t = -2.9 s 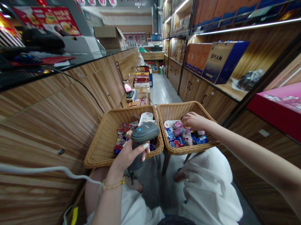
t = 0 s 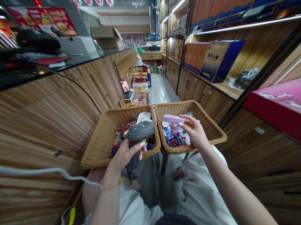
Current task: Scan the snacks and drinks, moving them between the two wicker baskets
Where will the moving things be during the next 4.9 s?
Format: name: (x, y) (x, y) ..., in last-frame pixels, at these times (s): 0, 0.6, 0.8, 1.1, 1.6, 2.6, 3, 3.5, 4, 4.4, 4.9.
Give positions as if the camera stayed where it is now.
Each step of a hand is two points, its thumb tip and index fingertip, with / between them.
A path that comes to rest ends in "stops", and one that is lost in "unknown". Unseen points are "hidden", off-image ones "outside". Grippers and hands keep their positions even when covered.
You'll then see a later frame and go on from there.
pink and yellow candy bottle: (173, 125) (173, 125) (173, 125) (173, 125) (174, 123) (167, 124) (169, 123) (169, 122) (155, 114) (123, 134) (123, 134)
right hand: (179, 124)/(179, 118) (172, 120)/(167, 115) (180, 118)/(175, 117) (180, 122)/(176, 121) (180, 125)/(175, 121) (173, 127)/(171, 121) (174, 126)/(172, 120) (174, 126)/(173, 120) (159, 114)/(154, 105) (172, 120)/(170, 117) (176, 122)/(174, 123)

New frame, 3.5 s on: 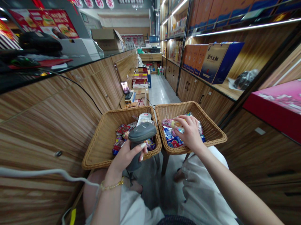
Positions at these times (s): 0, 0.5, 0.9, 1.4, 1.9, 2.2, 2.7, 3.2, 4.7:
pink and yellow candy bottle: (170, 123) (157, 115) (125, 135) stops
pink and yellow candy bottle: hidden hidden (173, 126) (175, 124) (160, 102) (137, 115) stops
pink and blue candy bottle: (175, 132) (175, 132) (175, 132) (175, 132) (175, 132) (175, 132) (176, 131) (171, 123) (151, 121)
right hand: (175, 127)/(173, 120) (160, 115)/(155, 106) (173, 121)/(170, 118) (176, 122)/(175, 123) (160, 104)/(162, 104) (158, 114)/(155, 112) (182, 134)/(177, 130) (174, 126)/(174, 121) (155, 123)/(150, 113)

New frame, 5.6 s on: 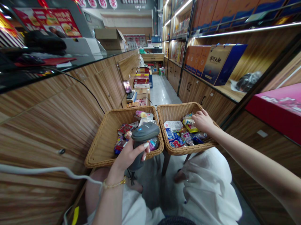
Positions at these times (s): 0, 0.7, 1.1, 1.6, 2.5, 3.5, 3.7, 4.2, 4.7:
clear bottle of white candies: (191, 122) (183, 120) (170, 121) (172, 118) (171, 123) (120, 131) stops
right hand: (194, 122)/(193, 121) (188, 121)/(183, 118) (176, 123)/(172, 119) (174, 120)/(172, 118) (174, 120)/(170, 127) (166, 111)/(160, 116) (178, 106)/(175, 111) (192, 114)/(189, 112) (193, 132)/(179, 125)

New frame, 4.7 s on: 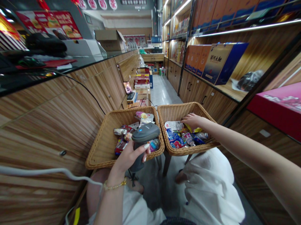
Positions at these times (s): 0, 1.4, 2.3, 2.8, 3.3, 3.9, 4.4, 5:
yellow candy box: (193, 127) (174, 123) (168, 114) (128, 138) stops
clear bottle of white candies: (192, 118) (192, 118) (192, 118) (192, 118) (192, 118) (188, 123) (182, 118) (172, 123)
right hand: (194, 132)/(180, 125) (182, 114)/(176, 124) (174, 104)/(170, 111) (157, 99)/(156, 105) (191, 115)/(188, 113) (189, 124)/(184, 122) (183, 123)/(176, 112) (169, 132)/(169, 112)

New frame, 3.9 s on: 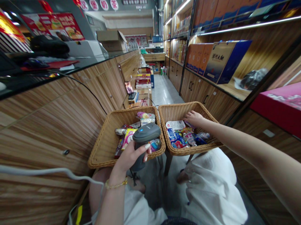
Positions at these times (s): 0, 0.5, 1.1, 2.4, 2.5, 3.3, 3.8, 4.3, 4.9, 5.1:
clear bottle of white candies: (189, 122) (182, 117) (169, 122) (174, 120) (174, 120) (147, 121) stops
right hand: (190, 123)/(185, 121) (184, 122)/(177, 111) (170, 132)/(169, 112) (179, 113)/(172, 127) (179, 113)/(172, 127) (153, 107)/(154, 113) (182, 106)/(180, 111) (185, 122)/(183, 122) (173, 140)/(168, 129) (173, 141)/(170, 129)

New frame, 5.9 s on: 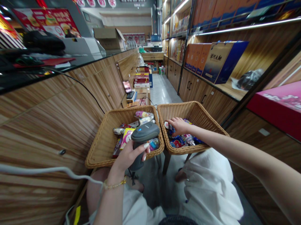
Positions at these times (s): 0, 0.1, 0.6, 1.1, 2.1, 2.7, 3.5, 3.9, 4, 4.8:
lilac candy box: (187, 121) (187, 121) (187, 121) (187, 121) (187, 121) (187, 121) (187, 121) (186, 119) (185, 117) (172, 116)
blue gum pack: (171, 129) (171, 126) (171, 122) (172, 125) (157, 114) (131, 124) stops
right hand: (173, 136)/(166, 121) (173, 133)/(165, 117) (172, 130)/(167, 112) (173, 132)/(166, 115) (161, 120)/(153, 103) (190, 117)/(184, 113) (186, 123)/(181, 123) (185, 119)/(178, 118) (183, 118)/(174, 115) (172, 129)/(173, 102)

